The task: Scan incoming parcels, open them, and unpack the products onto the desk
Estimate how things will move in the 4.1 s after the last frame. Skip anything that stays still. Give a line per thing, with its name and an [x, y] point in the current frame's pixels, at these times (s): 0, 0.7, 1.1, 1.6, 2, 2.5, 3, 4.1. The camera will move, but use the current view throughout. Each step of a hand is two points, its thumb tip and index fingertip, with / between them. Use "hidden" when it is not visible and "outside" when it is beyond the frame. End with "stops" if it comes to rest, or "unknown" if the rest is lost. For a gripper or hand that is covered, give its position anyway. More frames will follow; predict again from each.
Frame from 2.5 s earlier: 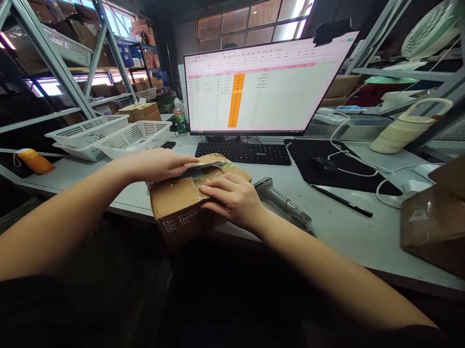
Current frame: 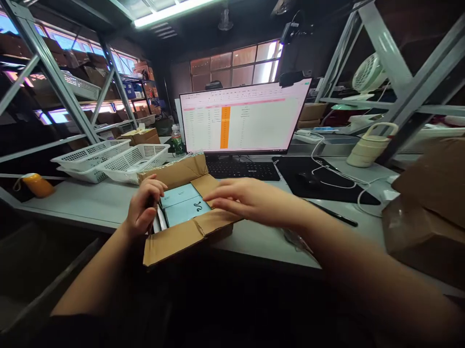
brown cardboard parcel: [187, 215] [199, 216] [203, 217] [187, 218] [179, 224] [179, 226] [196, 220] [139, 221]
flat white and teal sachets: [160, 218] [160, 218] [160, 218] [160, 218] [153, 221] [150, 204] [188, 152] [208, 204]

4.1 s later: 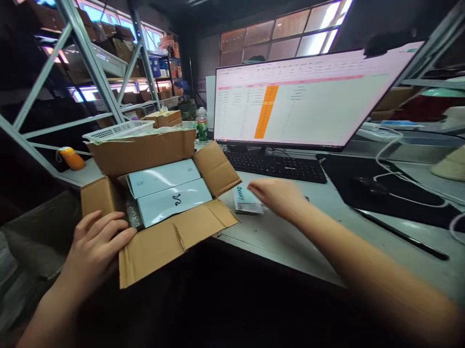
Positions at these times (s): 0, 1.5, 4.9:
brown cardboard parcel: [166, 208] [201, 167] [221, 170]
left hand: [126, 237]/[136, 231] [185, 179]/[192, 180] [188, 208]/[179, 163]
right hand: [251, 187]/[252, 191] [228, 165]/[239, 151] unknown

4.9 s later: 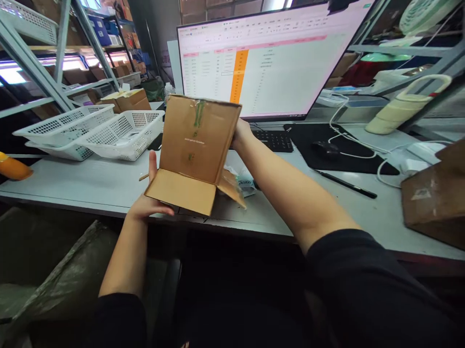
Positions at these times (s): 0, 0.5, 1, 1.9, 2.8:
brown cardboard parcel: [198, 155] [197, 157] [194, 165] [202, 135] [194, 158]
left hand: [167, 204]/[149, 154] [190, 194]/[164, 155] unknown

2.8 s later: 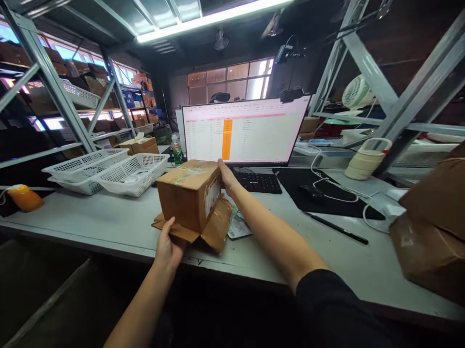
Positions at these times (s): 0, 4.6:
brown cardboard parcel: [190, 198] [169, 159]
left hand: [175, 219]/[175, 212] [163, 189]/[166, 176]
right hand: [217, 157]/[212, 167] [205, 211]/[212, 199]

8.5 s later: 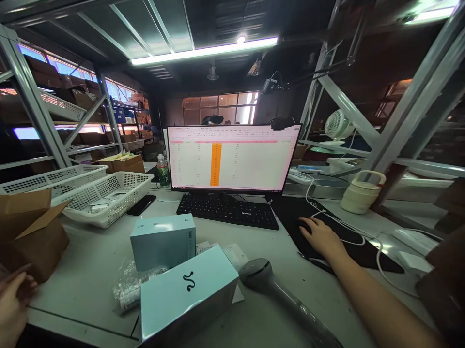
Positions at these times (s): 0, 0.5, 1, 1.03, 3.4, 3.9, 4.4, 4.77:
bubble-wrapped white item: [131, 288] [131, 288] [131, 288] [131, 288] [131, 288] [131, 288] [127, 299] [136, 289]
black computer mouse: [310, 229] [309, 229] [308, 228] [309, 228] [308, 228] [308, 228] [311, 240] [311, 240]
right hand: [301, 225]/[300, 219] [300, 225]/[300, 220] [301, 225]/[300, 220] [300, 225]/[300, 220] [300, 226]/[299, 220] [301, 226]/[300, 219] [293, 199]/[296, 184] [211, 302]/[189, 254]

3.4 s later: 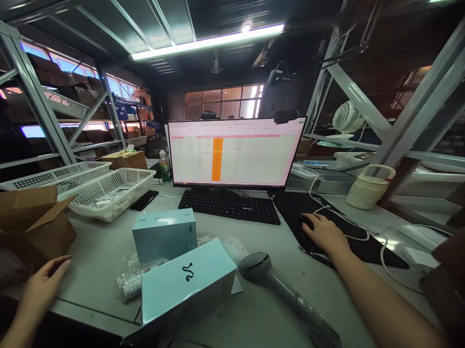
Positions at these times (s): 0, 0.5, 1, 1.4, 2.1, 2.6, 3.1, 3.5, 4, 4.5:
light blue product box: [189, 285] [189, 285] [189, 285] [184, 285] [159, 317] [138, 305] [131, 312] [130, 300] [93, 322] [94, 320]
bubble-wrapped white item: [132, 279] [132, 279] [132, 286] [141, 275] hidden hidden hidden hidden [151, 279] [151, 279]
gray barcode scanner: [282, 289] [282, 289] [282, 289] [282, 289] [282, 289] [274, 280] [269, 322] outside [219, 279] [214, 281]
black computer mouse: [311, 223] [311, 223] [312, 235] stops
left hand: [72, 257]/[71, 260] [87, 278]/[90, 272] [131, 294]/[128, 279] [139, 283]/[144, 258] [118, 340]/[100, 303] outside/[61, 342] outside/[67, 342] [98, 329]/[67, 302] outside outside
right hand: [303, 221]/[302, 215] [303, 221]/[302, 215] [294, 193]/[299, 179] [209, 292]/[189, 247] outside [267, 293]/[256, 257] outside/[254, 288] outside/[256, 321] [231, 310]/[221, 260] [226, 308]/[217, 267]

